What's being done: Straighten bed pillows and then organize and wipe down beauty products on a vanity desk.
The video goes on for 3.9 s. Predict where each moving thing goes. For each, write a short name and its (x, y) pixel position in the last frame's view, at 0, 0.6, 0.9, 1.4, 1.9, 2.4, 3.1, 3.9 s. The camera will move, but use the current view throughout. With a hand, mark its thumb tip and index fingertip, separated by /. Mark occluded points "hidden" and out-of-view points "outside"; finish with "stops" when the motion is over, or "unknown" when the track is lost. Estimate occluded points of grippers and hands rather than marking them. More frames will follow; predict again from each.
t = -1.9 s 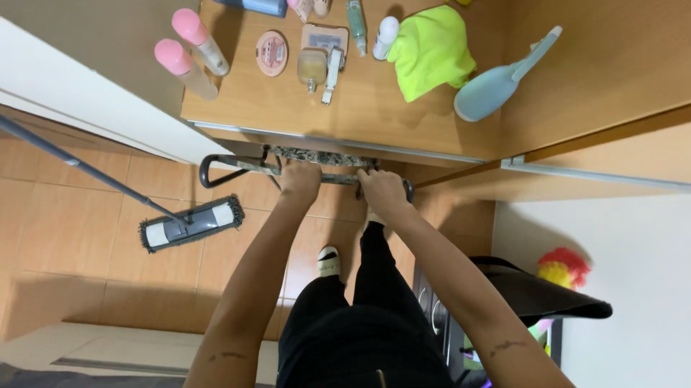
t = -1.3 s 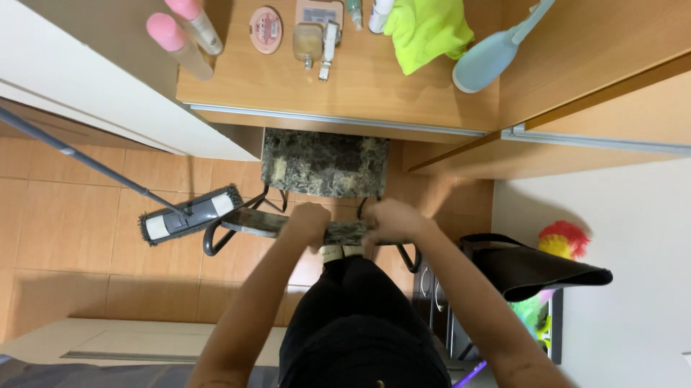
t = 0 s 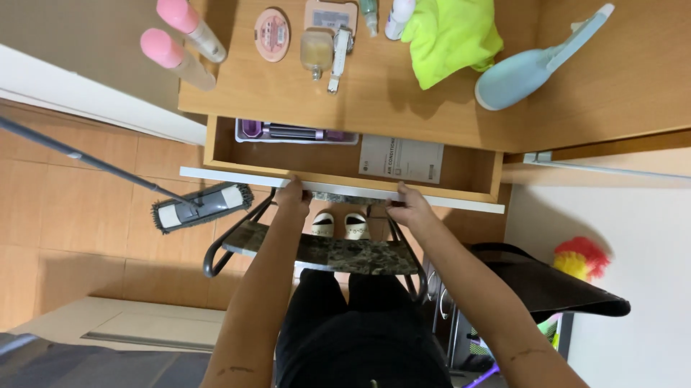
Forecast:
wooden drawer with silver edge: (348, 164) (350, 178) (349, 196) (346, 210) (347, 223) (353, 210) (356, 182) (352, 151)
left hand: (293, 173)/(295, 178) (338, 206)/(318, 190) (324, 226)/(316, 222) (323, 257)/(314, 243) (313, 282)/(314, 262) (315, 254)/(319, 248) (321, 218)/(321, 190) (238, 135)/(282, 138)
right hand: (403, 179)/(397, 183) (368, 219)/(390, 213) (368, 250)/(386, 230) (375, 264)/(387, 249) (378, 296)/(386, 279) (381, 271)/(388, 256) (393, 225)/(399, 201) (438, 142)/(412, 144)

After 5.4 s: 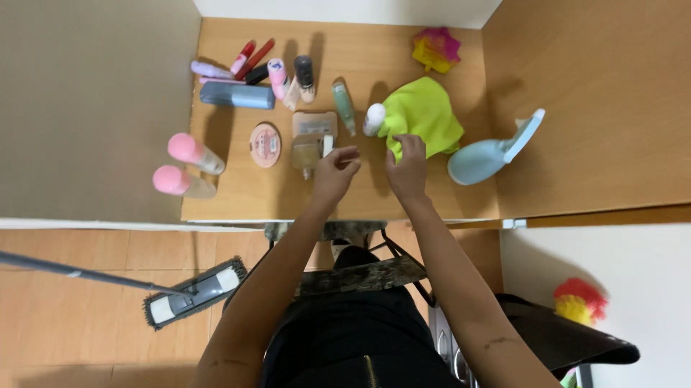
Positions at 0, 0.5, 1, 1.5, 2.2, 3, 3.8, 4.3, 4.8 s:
neon yellow cloth: (421, 116) (420, 136) (363, 120) (384, 112) (379, 123) (344, 122) (300, 136) (271, 146) (284, 167)
white roll-on deodorant: (374, 120) (380, 127) (355, 129) (367, 140) (386, 157) (360, 156) (254, 136) (284, 154) (260, 159)
left hand: (358, 161)/(354, 149) (391, 134)/(382, 108) (371, 121)/(364, 110) (373, 160)/(371, 123) (397, 165)/(389, 138) (379, 160)/(363, 136) (249, 140)/(237, 124) (268, 160)/(255, 149) (281, 173)/(269, 165)
right hand: (387, 152)/(393, 138) (440, 116)/(433, 119) (381, 114)/(382, 89) (373, 133)/(374, 117) (412, 125)/(399, 114) (379, 117)/(367, 113) (297, 166)/(288, 154) (278, 147)/(268, 137) (273, 134)/(265, 126)

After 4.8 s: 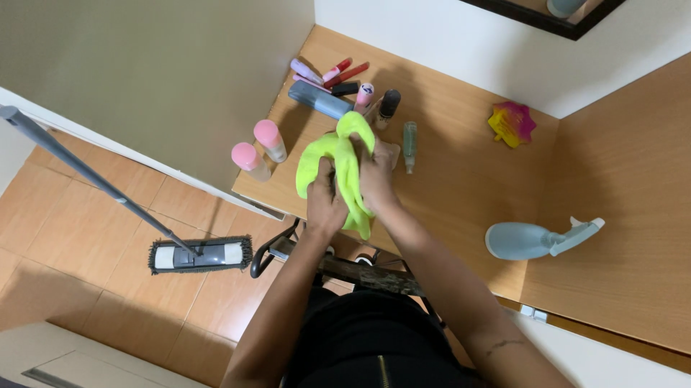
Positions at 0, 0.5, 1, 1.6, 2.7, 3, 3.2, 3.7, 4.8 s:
neon yellow cloth: (340, 167) (327, 166) (338, 152) (415, 189) (511, 217) (526, 235) (533, 276) (525, 295) (528, 223)
white roll-on deodorant: (323, 151) (301, 147) (315, 158) (323, 146) (554, 188) (544, 177) (569, 195) (604, 237) (574, 228)
light blue trigger spray bottle: (531, 240) (531, 240) (531, 240) (531, 240) (577, 174) (586, 147) stops
left hand: (349, 174)/(340, 162) (308, 140)/(301, 142) (282, 149)/(302, 134) (303, 126)/(318, 120) (535, 196)/(533, 181) (520, 179)/(522, 159) (533, 205)/(550, 184) (561, 249)/(585, 233) (386, 181)/(394, 151)
right hand: (356, 137)/(351, 127) (327, 176)/(322, 162) (330, 147)/(326, 133) (436, 177)/(419, 170) (534, 194)/(560, 193) (558, 228)/(542, 224) (579, 275)/(553, 255) (570, 306)/(554, 285) (543, 212)/(516, 195)

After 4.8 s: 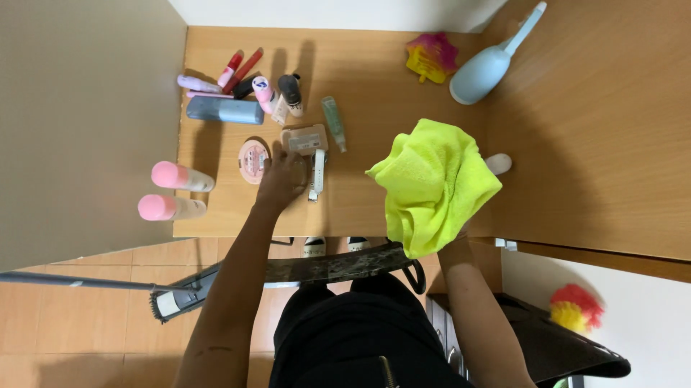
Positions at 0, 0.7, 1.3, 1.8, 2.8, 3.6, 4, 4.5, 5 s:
neon yellow cloth: (434, 185) (296, 160) (304, 156) (313, 162) (299, 157) (298, 152) (343, 138) (285, 165) (277, 164)
square glass perfume bottle: (296, 172) (295, 174) (295, 176) (317, 182) hidden hidden (270, 151) hidden hidden
left hand: (303, 189)/(297, 156) (287, 156)/(302, 135) (277, 150)/(294, 135) (297, 162)/(313, 153) (259, 135)/(284, 154) (301, 141)/(287, 140) (237, 142)/(267, 127) (267, 144)/(286, 130) (253, 150)/(269, 132)
right hand: (441, 171)/(416, 160) (301, 181)/(292, 154) (304, 152)/(296, 146) (307, 140)/(298, 137) (311, 174)/(301, 169) (310, 141)/(296, 145) (356, 128)/(329, 113) (288, 161)/(283, 148) (279, 170)/(278, 148)

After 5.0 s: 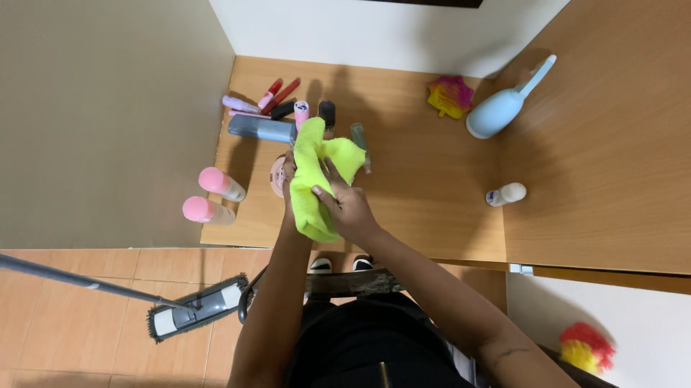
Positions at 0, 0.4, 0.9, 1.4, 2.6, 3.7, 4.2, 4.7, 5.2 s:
neon yellow cloth: (317, 178) (311, 184) (317, 199) (359, 172) (472, 245) (474, 247) (465, 218) (440, 202) (449, 194)
square glass perfume bottle: hidden hidden (282, 155) (328, 155) (501, 169) (510, 183) (506, 174) stops
left hand: (292, 164)/(308, 149) (288, 163)/(312, 151) (267, 155)/(291, 143) (296, 144)/(328, 132) (502, 187)/(505, 154) (503, 203)/(514, 173) (432, 162)/(432, 159) (369, 151)/(379, 138) (374, 142)/(379, 129)
right hand: (320, 183)/(320, 163) (313, 191)/(313, 174) (325, 203)/(325, 188) (375, 170)/(363, 163) (469, 226)/(490, 220) (477, 224)/(490, 218) (462, 211)/(455, 213) (440, 203)/(433, 200) (475, 221)/(470, 211)

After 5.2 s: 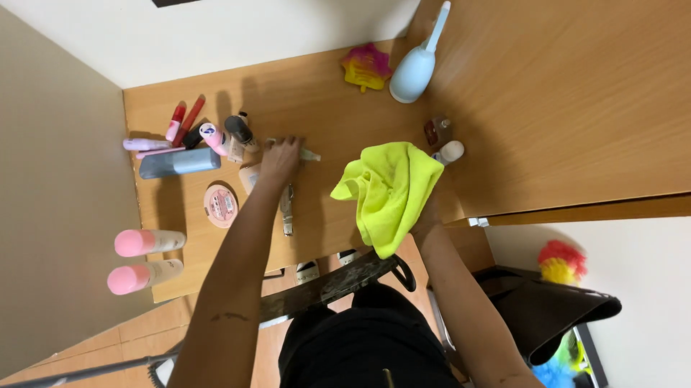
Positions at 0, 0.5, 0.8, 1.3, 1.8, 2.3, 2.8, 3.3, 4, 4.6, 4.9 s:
neon yellow cloth: (389, 194) (376, 199) (350, 209) (347, 187) (337, 202) (325, 212) (302, 227) (285, 241) (295, 233) (337, 243) (408, 248)
slim green mist bottle: (299, 152) (337, 166) (329, 171) (313, 181) (297, 178) (271, 189) (270, 186) (252, 197) (268, 172) (288, 185) (351, 166)
left hand: (301, 158)/(301, 142) (334, 154)/(340, 154) (351, 186)/(343, 164) (327, 190)/(320, 178) (297, 188)/(298, 177) (241, 201)/(261, 187) (263, 196)/(286, 184) (236, 199)/(249, 180) (259, 191)/(285, 186) (274, 184)/(294, 178) (347, 159)/(348, 157)
right hand: (421, 217)/(416, 204) (363, 197)/(363, 180) (353, 197)/(353, 175) (351, 174)/(344, 171) (338, 197)/(331, 184) (347, 184)/(325, 174) (285, 217)/(282, 200) (288, 243)/(285, 217) (287, 239)/(288, 208) (332, 241)/(328, 224) (413, 226)/(405, 227)

